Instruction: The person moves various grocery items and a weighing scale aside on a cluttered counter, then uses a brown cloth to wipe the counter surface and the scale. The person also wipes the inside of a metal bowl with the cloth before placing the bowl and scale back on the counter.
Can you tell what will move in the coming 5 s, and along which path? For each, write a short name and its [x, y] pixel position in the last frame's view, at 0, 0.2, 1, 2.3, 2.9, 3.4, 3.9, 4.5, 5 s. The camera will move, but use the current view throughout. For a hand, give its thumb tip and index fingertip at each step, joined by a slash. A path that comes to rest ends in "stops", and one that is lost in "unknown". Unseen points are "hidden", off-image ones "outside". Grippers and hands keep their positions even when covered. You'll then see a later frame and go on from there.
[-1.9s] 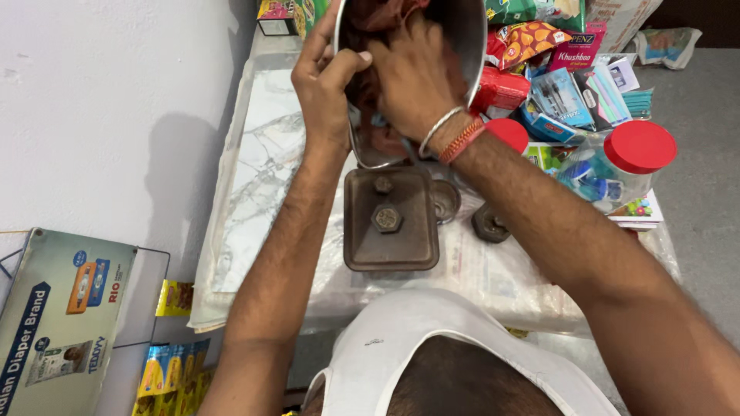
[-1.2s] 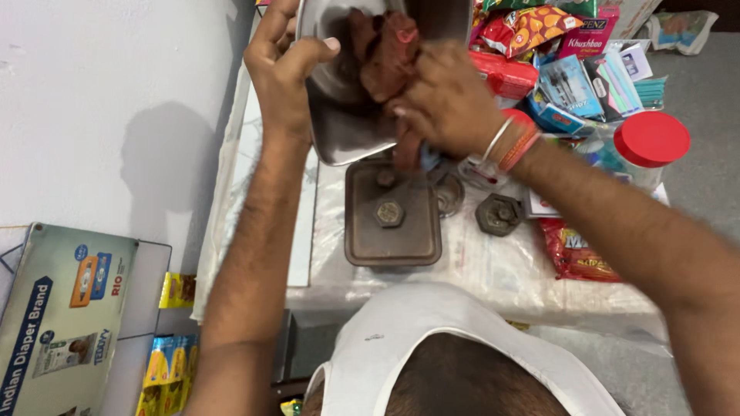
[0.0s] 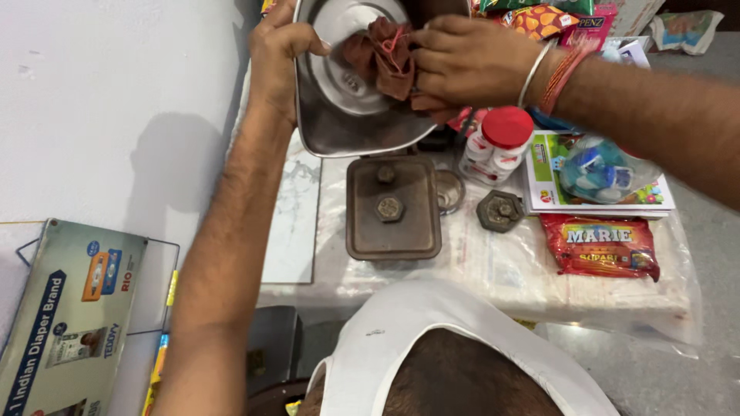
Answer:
steel bowl with spout: [379, 64] [366, 73] [407, 15] [410, 25] [409, 44] [405, 53] [405, 59] [407, 56] [437, 50]
brown cloth: [387, 60] [359, 45] [382, 53] [389, 77] [393, 90] [393, 99] [393, 95] [413, 78] [398, 86]
left hand: [310, 47]/[321, 17] [305, 40]/[313, 27] [347, 49]/[334, 19] [347, 59]/[332, 14] [341, 55]/[353, 31] [331, 67]/[352, 48] [337, 85]/[347, 61] [340, 57]/[347, 7] [375, 61]/[359, 18]
right hand: [423, 103]/[423, 77] [424, 72]/[391, 50] [372, 156]/[373, 94] [416, 140]/[398, 113] [425, 142]/[406, 117] [428, 155]/[404, 127] [427, 139]/[412, 119] [463, 110]/[456, 89] [382, 189]/[391, 104]

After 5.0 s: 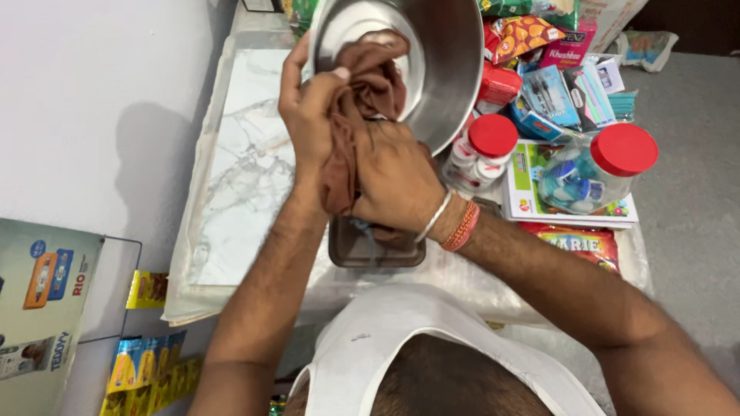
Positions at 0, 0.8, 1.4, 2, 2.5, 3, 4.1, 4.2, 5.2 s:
steel bowl with spout: [399, 64] [386, 58] [367, 73] [367, 67] [425, 67] [414, 67] [390, 63] [395, 64] [458, 62]
brown cloth: [361, 98] [375, 92] [364, 93] [360, 86] [381, 79] [394, 86] [377, 99] [364, 91] [499, 86]
left hand: [336, 73]/[319, 28] [333, 72]/[309, 38] [306, 59]/[319, 48] [306, 26]/[332, 25] [344, 30]/[366, 31] [336, 21]/[354, 12] [303, 30]/[327, 6] [315, 46]/[337, 26] [390, 22]/[430, 5]
right hand: [346, 201]/[353, 116] [381, 182]/[355, 124] [374, 149]/[355, 128] [384, 140]/[370, 112] [396, 140]/[375, 97] [416, 142]/[401, 117] [400, 168]/[372, 130] [392, 170]/[356, 130] [484, 154]/[463, 124]

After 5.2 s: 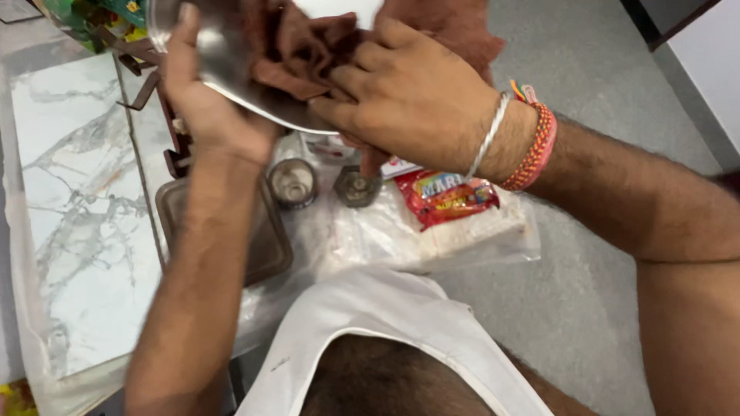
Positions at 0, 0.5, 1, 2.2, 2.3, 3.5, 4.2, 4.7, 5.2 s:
steel bowl with spout: [295, 40] [313, 37] [292, 39] [237, 13] [225, 37] [204, 13] [214, 2] [264, 52] [221, 15]
brown cloth: [341, 55] [349, 57] [302, 76] [246, 94] [256, 59] [268, 57] [300, 62] [331, 16] outside
left hand: [191, 18]/outside [236, 12]/[287, 3] [187, 39]/[231, 12] [161, 62]/[119, 11] [145, 60]/[100, 10] [147, 65]/outside [254, 116]/[283, 108] [270, 125]/[281, 119] [248, 99]/[252, 86]
right hand: [355, 132]/[322, 108] [359, 138]/[322, 113] [323, 136]/[329, 107] [250, 141]/[240, 120] [272, 115]/[268, 96] [258, 104]/[262, 89] [288, 109]/[286, 52] outside [262, 92]/outside

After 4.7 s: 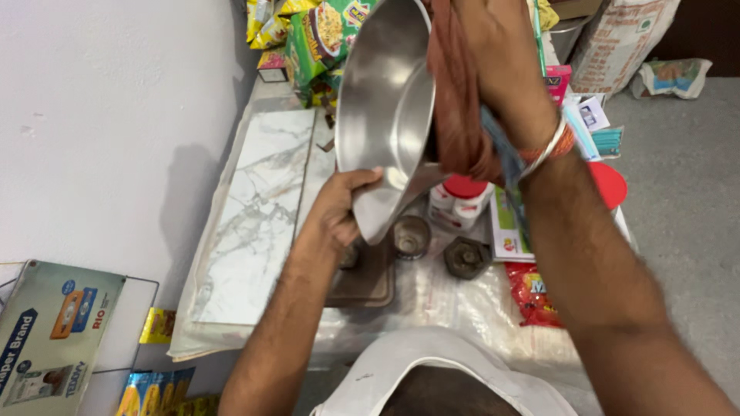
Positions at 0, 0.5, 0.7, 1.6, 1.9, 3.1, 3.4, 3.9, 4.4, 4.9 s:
steel bowl with spout: [391, 113] [368, 83] [377, 116] [386, 146] [410, 132] [331, 101] [325, 112] [316, 101] [361, 118] [322, 121]
brown cloth: [457, 98] [444, 76] [439, 101] [461, 112] [462, 230] [411, 119] [374, 122] [395, 106] [392, 79] [389, 49]
left hand: [378, 170]/[387, 167] [368, 147]/[372, 137] [353, 163]/[354, 145] [357, 172]/[357, 143] [370, 150]/[368, 129] [257, 129]/[302, 118] [264, 124]/[304, 103] [248, 139]/[288, 118] [307, 174]/[303, 206] [324, 147]/[319, 186]
right hand: [443, 2]/[445, 1] [394, 151]/[420, 88] [453, 15]/[438, 21] [451, 43]/[441, 66] [425, 119]/[403, 129] [420, 70]/[433, 26] [355, 87]/[373, 37] [351, 147]/[383, 93] unknown

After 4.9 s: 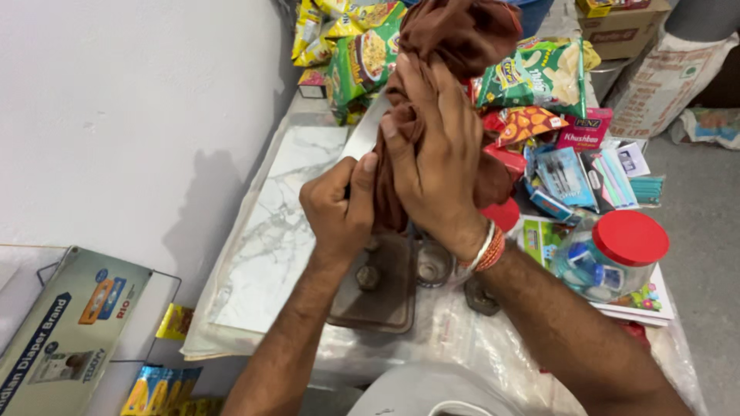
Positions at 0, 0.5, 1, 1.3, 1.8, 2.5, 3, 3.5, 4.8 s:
steel bowl with spout: [372, 129] [411, 167] [365, 165] [329, 136] [347, 147] [326, 168] [311, 147] [323, 157] [274, 180]
brown cloth: [445, 69] [468, 164] [430, 145] [416, 213] [444, 156] [396, 153] [389, 239] [382, 148] [385, 163]
left hand: [372, 154]/[359, 191] [381, 162]/[354, 197] [311, 177]/[307, 226] [225, 175]/[272, 165] [245, 169]/[274, 192] [224, 187]/[269, 214] [252, 212]/[273, 174] [262, 225]/[289, 198] [177, 195]/[210, 188]
right hand: [421, 91]/[423, 61] [470, 74]/[450, 83] [405, 56]/[384, 60] [418, 98]/[389, 114] [430, 53]/[446, 108] [375, 75]/[354, 85] [404, 150]/[368, 154] [366, 153]/[380, 112] [402, 90]/[388, 116]

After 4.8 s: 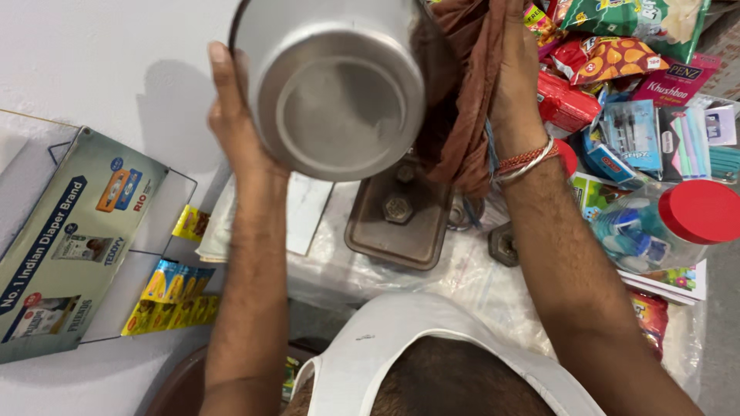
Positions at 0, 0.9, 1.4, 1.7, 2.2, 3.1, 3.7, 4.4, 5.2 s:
steel bowl with spout: [332, 79] [299, 121] [304, 131] [306, 135] [309, 138] [320, 138] stops
brown cloth: [462, 98] [527, 117] [535, 126] [539, 124] [543, 117] [519, 107] [502, 104] [491, 84] [515, 99]
left hand: [221, 63]/[256, 65] [319, 179]/[309, 177] [325, 184]/[313, 182] [325, 187]/[312, 186] [327, 193]/[322, 183] [446, 162]/[438, 128] [448, 158]/[444, 137] stops
right hand: [527, 7]/[490, 38] [626, 59]/[587, 43] [631, 70]/[596, 54] [636, 64]/[605, 50] [639, 52]/[602, 41] [525, 32]/[537, 26] [517, 70]/[513, 57] [483, 45]/[476, 40] [518, 44]/[511, 32]

